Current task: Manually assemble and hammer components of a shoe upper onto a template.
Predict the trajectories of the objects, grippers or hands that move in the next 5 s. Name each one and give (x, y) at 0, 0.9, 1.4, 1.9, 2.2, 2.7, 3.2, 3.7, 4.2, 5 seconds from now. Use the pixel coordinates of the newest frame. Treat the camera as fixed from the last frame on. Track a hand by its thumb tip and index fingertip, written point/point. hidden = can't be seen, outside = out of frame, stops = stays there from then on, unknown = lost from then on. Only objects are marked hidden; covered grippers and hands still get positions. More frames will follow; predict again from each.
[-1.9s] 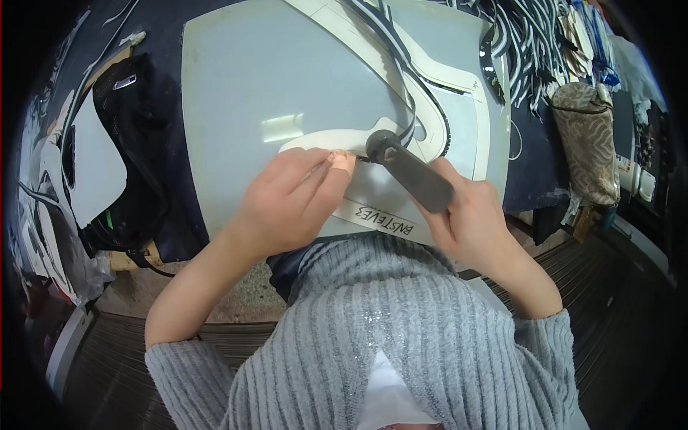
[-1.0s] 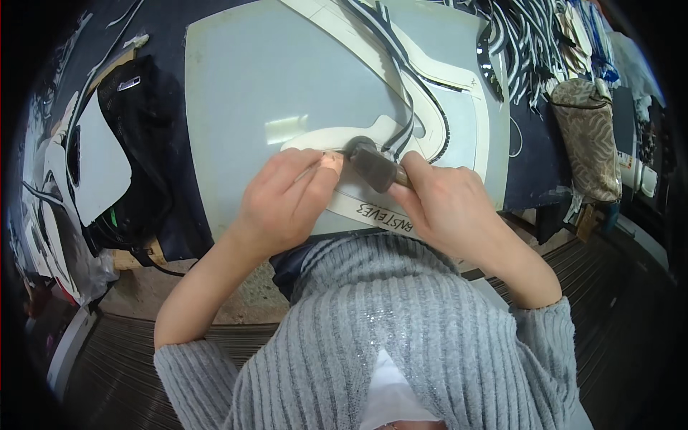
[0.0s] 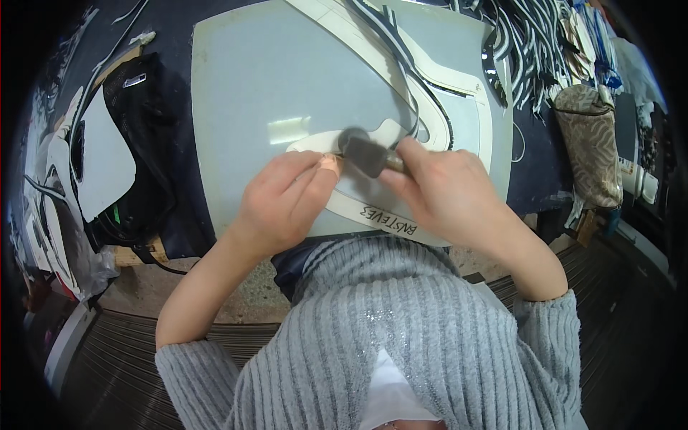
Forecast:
hammer with wooden handle: (389, 160) (434, 131) (398, 121) (397, 121) (399, 121) (397, 120) (404, 134) (394, 167) (391, 164) (386, 160)
left hand: (324, 184)/(334, 160) (334, 156)/(335, 121) (346, 174)/(384, 155) (355, 182)/(389, 159) (338, 171)/(357, 131) (339, 169)/(347, 122) (330, 185)/(350, 166) (340, 190)/(345, 169) (324, 182)/(323, 163) (330, 191)/(330, 174)
right hand: (384, 177)/(413, 172) (414, 144)/(427, 158) (384, 129)/(396, 151) (385, 128)/(392, 154) (385, 128)/(393, 155) (384, 129)/(391, 154) (393, 147)/(414, 155) (391, 186)/(419, 180) unknown

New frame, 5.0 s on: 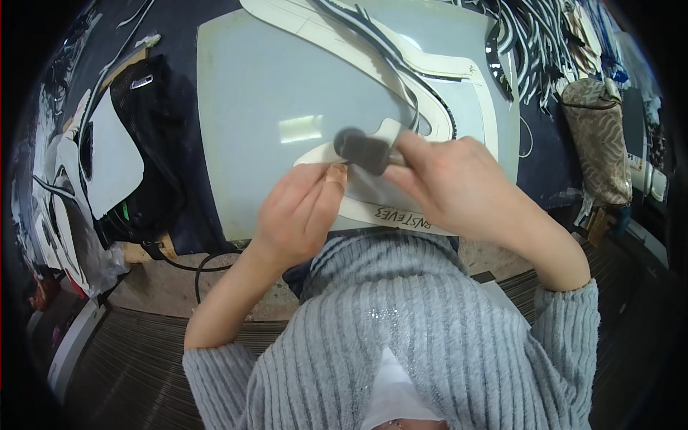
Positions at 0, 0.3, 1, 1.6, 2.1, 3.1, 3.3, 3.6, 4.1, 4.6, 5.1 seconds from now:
hammer with wooden handle: (391, 157) (392, 165) (397, 159) (382, 151) (420, 156) (366, 168) (355, 175) (362, 177) (516, 145) (488, 137) (489, 130)
white shoe upper with striped trim: (382, 193) (382, 193) (382, 193) (382, 193) (382, 193) (382, 193) (382, 193) (382, 193) (382, 193) (473, 187) hidden
left hand: (335, 189)/(335, 172) (334, 187)/(335, 173) (330, 194)/(330, 176) (327, 193)/(322, 173) (325, 189)/(326, 176) (298, 195)/(289, 175) (284, 188)/(259, 166) (286, 186)/(264, 164) (378, 169)/(384, 130) (462, 184)/(463, 176) unknown
right hand: (386, 180)/(414, 170) (388, 179)/(418, 172) (387, 175)/(420, 169) (372, 166)/(408, 157) (401, 177)/(430, 173) (368, 185)/(400, 170) (357, 194)/(392, 178) (365, 193)/(394, 177) (509, 127)/(497, 145) (475, 119)/(469, 138) (478, 120)/(469, 134)

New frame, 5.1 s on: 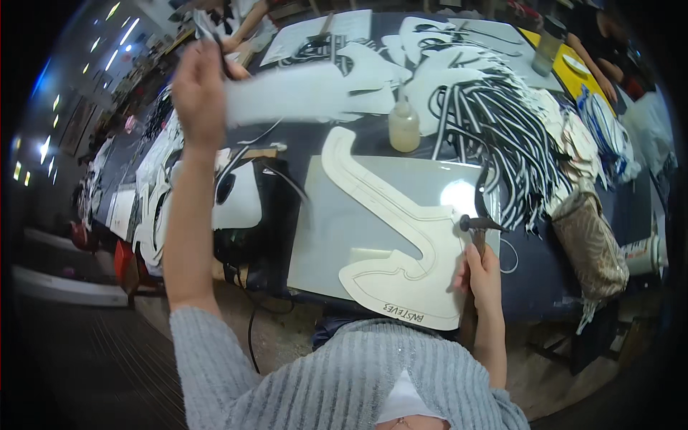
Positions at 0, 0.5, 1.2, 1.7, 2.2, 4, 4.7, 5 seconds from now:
hammer with wooden handle: (478, 253) (481, 247) (478, 248) (473, 247) (472, 240) (530, 270) (554, 230) (422, 218)
cream cardboard template marked BNSTEVE3: (430, 242) (430, 242) (430, 242) (430, 242) (430, 242) (433, 238) (322, 262) (358, 240)
white shoe upper with striped trim: (282, 95) (199, 21) (372, 92) stops
white shoe upper with striped trim: (439, 77) (439, 77) (439, 77) (439, 77) (445, 87) (496, 226) (373, 289) (338, 258)
left hand: (212, 45)/(234, 45) outside (351, 91)/(344, 68) (410, 81)/(405, 61) (435, 109)/(431, 81) (433, 315)/(455, 286) (335, 301)/(362, 294) (293, 249)/(307, 212)
right hand: (470, 245)/(464, 256) (473, 236)/(469, 247) (469, 238)/(465, 249) (465, 239)/(461, 249) (462, 235)/(459, 246) (537, 231)/(553, 238) (489, 246)/(526, 210) (392, 233)/(410, 217)

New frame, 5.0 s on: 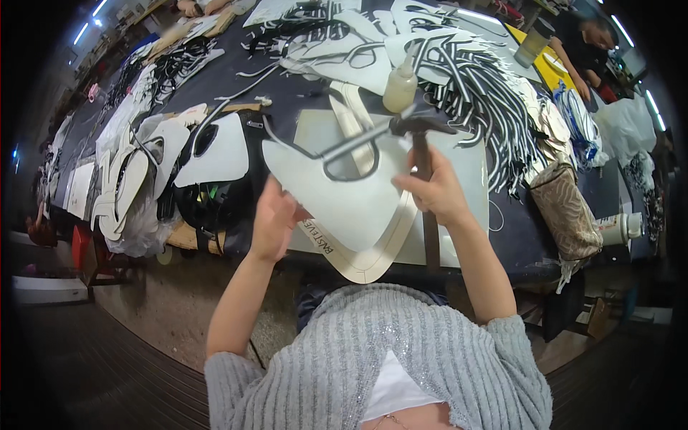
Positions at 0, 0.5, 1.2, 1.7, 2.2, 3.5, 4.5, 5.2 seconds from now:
hammer with wooden handle: (423, 167) (414, 168) (410, 181) (408, 181) (406, 181) (407, 181) (425, 170) (425, 174)
cream cardboard template marked BNSTEVE3: (363, 156) (363, 156) (363, 156) (363, 156) (363, 156) (358, 193) (371, 181) (376, 175)
white shoe upper with striped trim: (349, 199) (357, 225) (355, 231) (356, 233) (355, 232) (356, 236) (365, 227) (368, 225)
left hand: (292, 196)/(297, 162) (315, 212)/(295, 181) (315, 218)/(286, 175) (316, 223)/(290, 178) (315, 222)/(289, 179) (318, 229)/(316, 200) (380, 234)/(390, 204) (391, 222)/(400, 196)
right hand: (394, 180)/(409, 166) (398, 185)/(408, 173) (401, 201)/(410, 185) (402, 199)/(408, 182) (401, 198)/(406, 182) (404, 200)/(411, 186) (416, 181)/(420, 176) (411, 181)/(416, 181)

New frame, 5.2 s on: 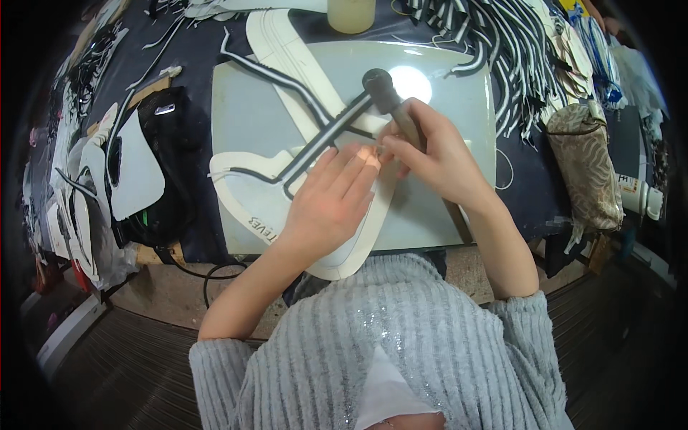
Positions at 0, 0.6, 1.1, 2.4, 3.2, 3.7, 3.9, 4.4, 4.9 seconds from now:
hammer with wooden handle: (407, 127) (405, 133) (404, 133) (407, 122) (424, 112) (422, 113) stops
cream cardboard template marked BNSTEVE3: (328, 150) (326, 156) (326, 156) (334, 161) (374, 170) stops
white shoe upper with striped trim: (333, 210) (339, 212) (332, 215) (345, 220) (407, 216) stops
left hand: (366, 194)/(373, 160) (310, 142)/(308, 93) (236, 132)/(276, 92) (275, 252)/(286, 166) (339, 187)/(363, 178) (347, 211)/(353, 175) (327, 184)/(349, 158) (333, 187)/(337, 162) (355, 144)/(353, 114)
right hand: (386, 140)/(394, 137) (387, 141)/(394, 143) (385, 142)/(392, 142) (387, 135)/(384, 128) (408, 125)/(414, 122) (407, 127)/(416, 123) stops

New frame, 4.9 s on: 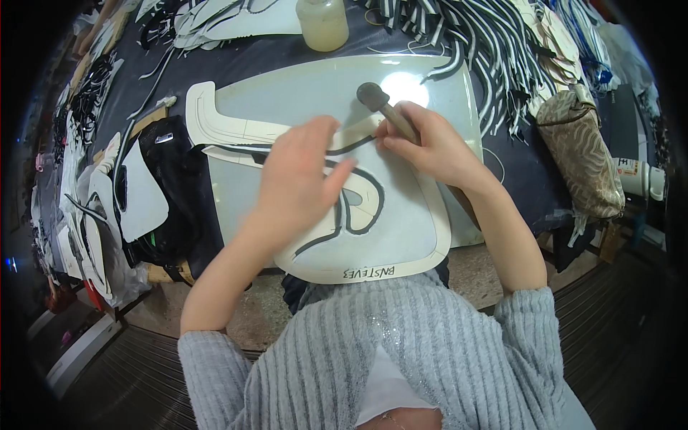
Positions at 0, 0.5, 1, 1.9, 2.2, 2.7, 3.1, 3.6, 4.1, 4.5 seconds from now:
hammer with wooden handle: (400, 125) (406, 135) (413, 133) (417, 144) (415, 157) (417, 155) (416, 152) (420, 151) (418, 160) (423, 149)
cream cardboard template marked BNSTEVE3: (361, 185) (362, 183) (361, 178) (355, 169) stops
left hand: (339, 159)/(334, 131) (350, 162)/(355, 152) (348, 167)/(362, 150) (352, 164)/(360, 151) (342, 165)/(355, 145) (349, 166)/(356, 150) (351, 170)/(355, 150) (353, 151)/(354, 142) (340, 169)/(350, 137) (340, 174)/(350, 149)
right hand: (387, 142)/(393, 134) (392, 148)/(396, 141) (394, 146)/(390, 134) (408, 156)/(439, 150) (410, 170)/(438, 162) (411, 166)/(438, 160) (406, 162)/(435, 156) (408, 165)/(434, 162) (412, 173)/(439, 171) (411, 165)/(438, 161)

